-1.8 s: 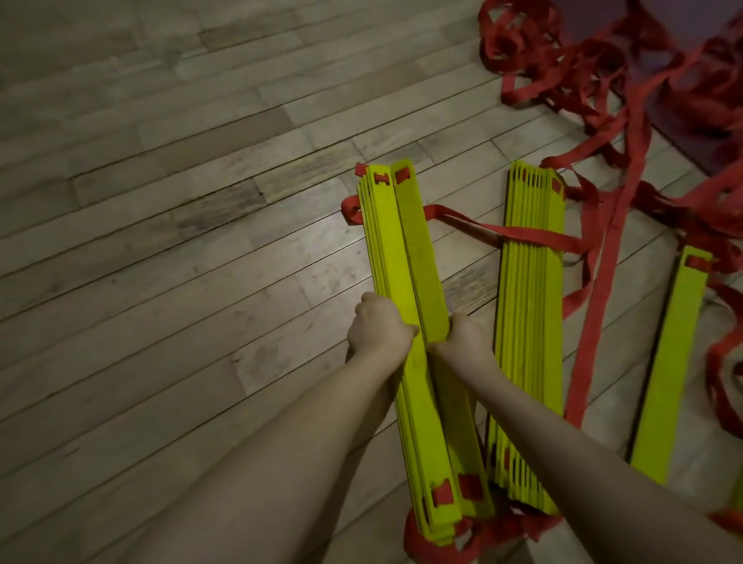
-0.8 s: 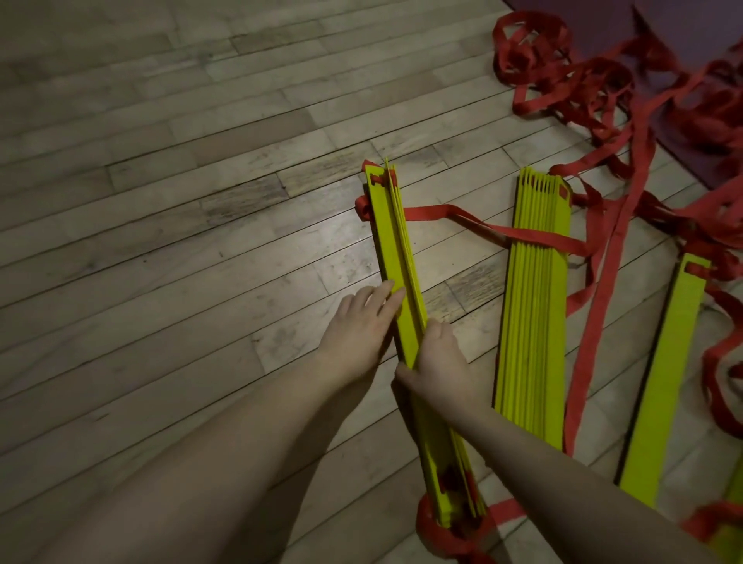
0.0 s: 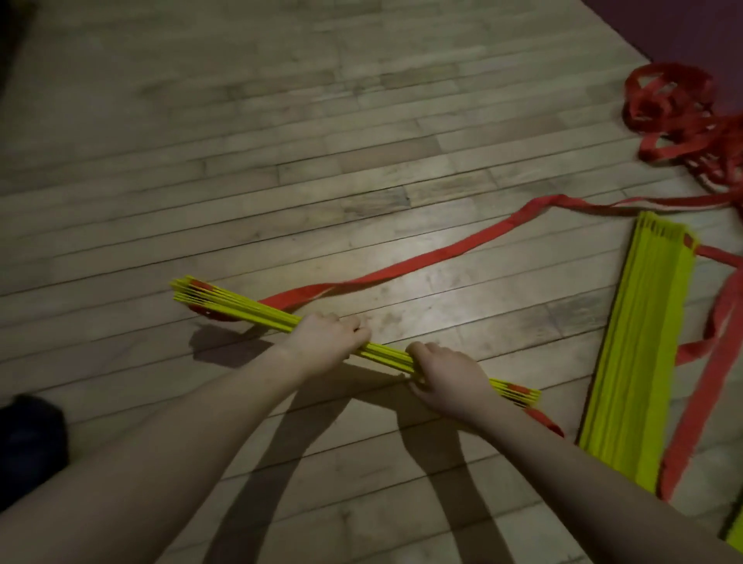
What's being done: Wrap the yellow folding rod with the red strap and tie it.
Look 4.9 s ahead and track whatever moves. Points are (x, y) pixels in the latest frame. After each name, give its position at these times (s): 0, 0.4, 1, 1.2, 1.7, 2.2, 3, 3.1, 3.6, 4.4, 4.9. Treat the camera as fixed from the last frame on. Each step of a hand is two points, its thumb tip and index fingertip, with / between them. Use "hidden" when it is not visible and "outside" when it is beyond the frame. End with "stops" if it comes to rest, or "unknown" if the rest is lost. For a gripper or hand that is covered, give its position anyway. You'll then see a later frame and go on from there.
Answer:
bundle of yellow folding slats: (354, 344) (258, 328) (253, 316) (250, 291) (254, 312) (238, 342) (266, 390) (271, 397) (290, 404) (214, 411) (187, 447)
long red strap: (447, 252) (398, 274) (431, 379) (468, 455) (449, 468) (429, 482) (427, 409) (434, 395) (445, 396) (424, 399) (436, 405)
left hand: (350, 335)/(364, 326) (244, 354)/(268, 326) (273, 308)/(258, 317) (275, 291)/(255, 299) (261, 299)/(255, 306) (253, 330)/(206, 316) (278, 401)/(296, 368) (282, 412)/(297, 372) (279, 438)/(293, 401) (281, 388)/(288, 367) (234, 421)/(242, 403)
right hand: (402, 373)/(406, 346) (319, 390)/(327, 378) (290, 430)/(302, 381) (344, 487)/(350, 438) (342, 522)/(366, 502) (325, 490)/(330, 491) (334, 403)/(336, 395) (344, 388)/(350, 381) (354, 372)/(355, 356) (337, 403)/(339, 389) (341, 398)/(337, 379)

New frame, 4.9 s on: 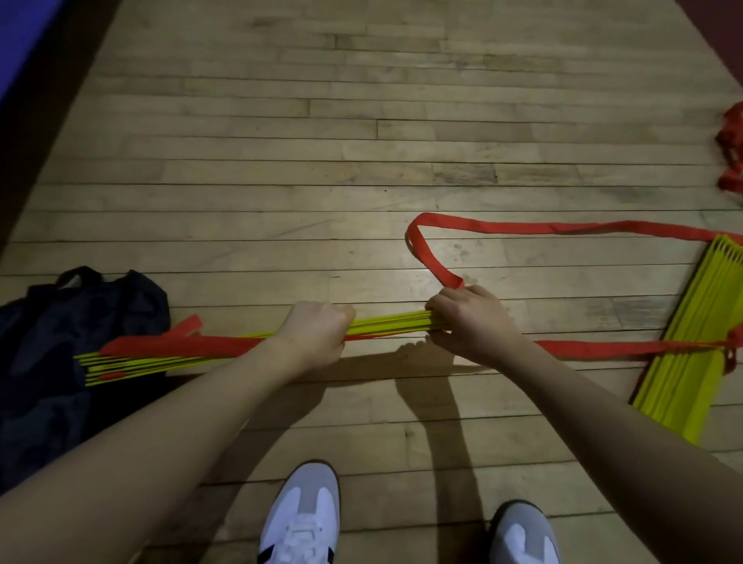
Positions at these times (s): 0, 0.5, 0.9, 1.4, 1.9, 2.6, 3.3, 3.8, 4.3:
bundle of yellow folding slats: (296, 341) (252, 373) (285, 354) (295, 352) (345, 358) (340, 358) (340, 378) (334, 391) (340, 387)
long red strap: (534, 348) (538, 358) (558, 342) (474, 317) (473, 304) (469, 299) (472, 322) (472, 323) (464, 318)
left hand: (339, 328)/(345, 316) (397, 344)/(384, 331) (412, 328)/(388, 314) (430, 319)/(408, 303) (429, 293)/(407, 290) (423, 294)/(400, 291) (415, 307)/(397, 274) (433, 300)/(418, 294) (429, 298)/(402, 289)
right hand: (432, 332)/(431, 315) (433, 353)/(421, 331) (441, 326)/(435, 307) (448, 314)/(438, 311) (454, 288)/(443, 291) (447, 291)/(439, 295) (441, 287)/(437, 304) (442, 284)/(458, 293) (438, 295)/(435, 306)

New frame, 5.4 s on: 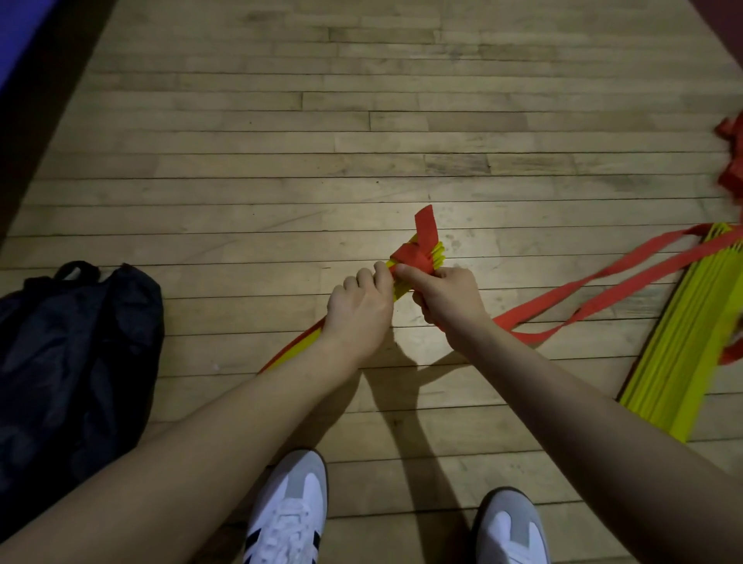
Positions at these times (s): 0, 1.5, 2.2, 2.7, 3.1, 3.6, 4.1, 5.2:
bundle of yellow folding slats: (316, 347) (318, 368) (319, 370) (324, 365) (329, 365) (313, 354) (319, 369) (320, 366)
long red strap: (441, 291) (432, 307) (413, 308) (425, 306) (423, 300) (412, 303) (421, 310) (406, 311)
left hand: (373, 314)/(365, 275) (393, 303)/(370, 282) (384, 320)/(363, 292) (386, 306)/(381, 272) (393, 312)/(366, 285) (367, 302)/(355, 267) (380, 317)/(369, 287) (369, 309)/(357, 280)
right hand: (397, 269)/(415, 286) (393, 273)/(400, 294) (399, 314)/(393, 326) (403, 286)/(401, 304) (400, 281)/(399, 297) (402, 312)/(398, 318) (401, 306)/(401, 313) (396, 327)/(392, 323)

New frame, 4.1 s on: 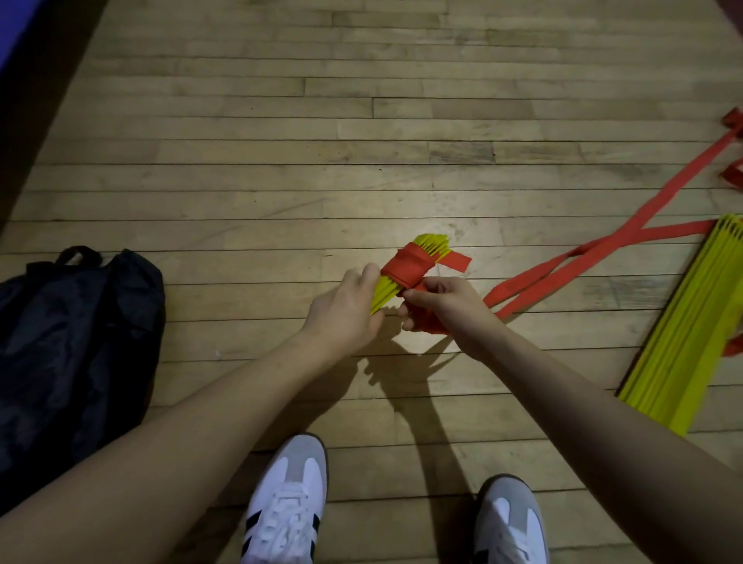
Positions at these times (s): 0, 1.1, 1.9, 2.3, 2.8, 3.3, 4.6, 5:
bundle of yellow folding slats: (319, 355) (320, 352) (315, 366) (299, 358) (303, 355) (305, 358) (291, 353) (300, 362)
long red strap: (423, 297) (407, 298) (416, 300) (390, 305) (400, 305) (400, 306) (382, 310) (388, 305)
left hand: (381, 304)/(370, 274) (370, 296)/(358, 266) (391, 324)/(360, 288) (351, 313)/(341, 285) (372, 313)/(338, 269) (371, 309)/(344, 279) (346, 306)/(326, 283) (360, 311)/(341, 297)
right hand: (402, 293)/(402, 299) (396, 313)/(393, 310) (402, 289)/(405, 313) (389, 326)/(385, 334) (388, 301)/(388, 319) (382, 303)/(382, 324) (385, 329)/(381, 334) (386, 311)/(379, 322)

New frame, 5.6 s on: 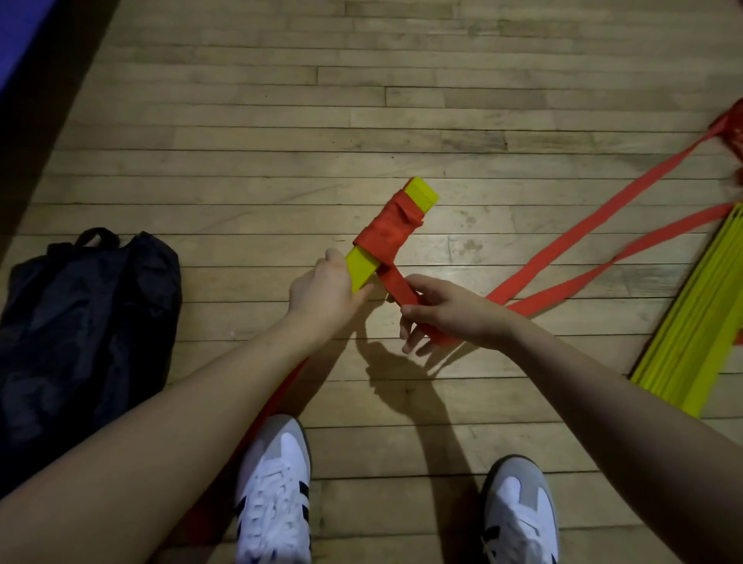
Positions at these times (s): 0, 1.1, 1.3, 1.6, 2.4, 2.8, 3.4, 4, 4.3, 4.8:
bundle of yellow folding slats: (313, 326) (320, 332) (316, 329) (322, 329) (321, 328) (319, 333) (326, 328) (325, 326) (327, 326) (327, 320)
long red strap: (398, 287) (411, 297) (405, 299) (403, 302) (398, 286) (397, 293) (405, 297) (395, 288) (395, 288) (398, 281)
left hand: (371, 277)/(335, 260) (377, 297)/(355, 273) (370, 295)/(355, 268) (376, 289)/(352, 269) (368, 300)/(344, 269) (357, 294)/(346, 274) (377, 307)/(363, 280) (363, 307)/(341, 270) (366, 305)/(342, 277) (366, 295)/(341, 266)
right hand: (400, 306)/(393, 305) (418, 314)/(408, 319) (408, 314)/(398, 322) (398, 317)/(390, 323) (394, 290)/(403, 310) (396, 308)/(393, 320) (402, 307)/(393, 323) (392, 294)/(386, 309) (391, 296)/(395, 317) (384, 283)/(384, 302)

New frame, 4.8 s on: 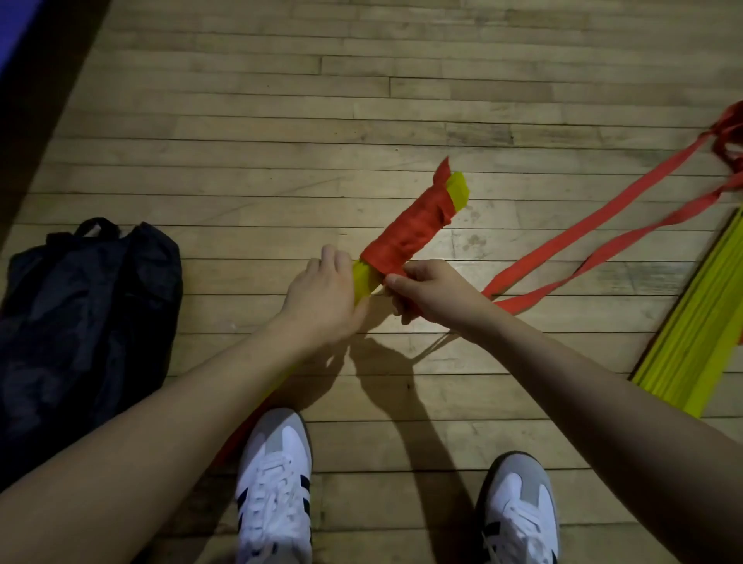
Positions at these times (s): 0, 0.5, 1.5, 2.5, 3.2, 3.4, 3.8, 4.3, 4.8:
bundle of yellow folding slats: (330, 314) (324, 321) (329, 320) (326, 328) (343, 322) (347, 318) (347, 308) (346, 308) (340, 300)
long red strap: (402, 276) (395, 288) (399, 293) (397, 295) (409, 295) (411, 290) (400, 292) (401, 289) (391, 296)
left hand: (369, 290)/(343, 259) (356, 298)/(346, 274) (356, 308)/(349, 278) (368, 316)/(343, 286) (371, 320)/(353, 285) (374, 308)/(356, 270) (376, 294)/(353, 261) (370, 300)/(348, 269) (367, 289)/(346, 264)
right hand: (388, 277)/(387, 296) (392, 302)/(387, 307) (397, 314)/(386, 308) (396, 308)/(385, 312) (403, 308)/(397, 314) (403, 299)/(401, 314) (401, 301)/(397, 320) (400, 292)/(396, 313) (393, 307)/(385, 320)

